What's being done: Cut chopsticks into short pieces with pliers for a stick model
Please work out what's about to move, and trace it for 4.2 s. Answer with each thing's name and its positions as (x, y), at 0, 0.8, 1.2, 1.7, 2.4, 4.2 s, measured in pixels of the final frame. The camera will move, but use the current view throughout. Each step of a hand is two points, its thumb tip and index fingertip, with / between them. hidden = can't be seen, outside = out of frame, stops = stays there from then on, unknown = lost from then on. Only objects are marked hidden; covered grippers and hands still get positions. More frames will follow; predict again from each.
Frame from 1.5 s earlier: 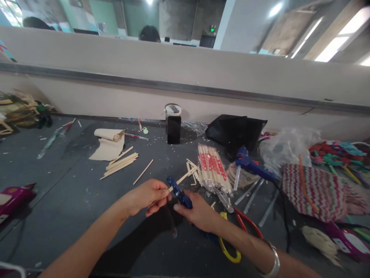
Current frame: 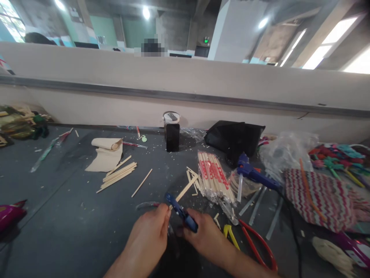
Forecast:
blue cutting pliers: (184, 215) (186, 210) (186, 208) (187, 209) (204, 206) (190, 233)
wooden chopstick: (171, 207) (175, 202) (176, 199) (176, 200) (136, 170) (150, 171)
short wooden stick: (142, 183) (142, 183) (142, 183) (142, 183) (142, 183) (160, 167)
left hand: (169, 213)/(170, 224) (171, 209)/(173, 217) (170, 208)/(173, 216) (172, 204)/(172, 217) (132, 177)/(135, 181) (158, 173)/(153, 179)
right hand: (183, 230)/(186, 229) (182, 223)/(187, 230) (181, 223)/(187, 228) (183, 221)/(187, 226) (192, 214)/(196, 217) (159, 175)/(162, 175)

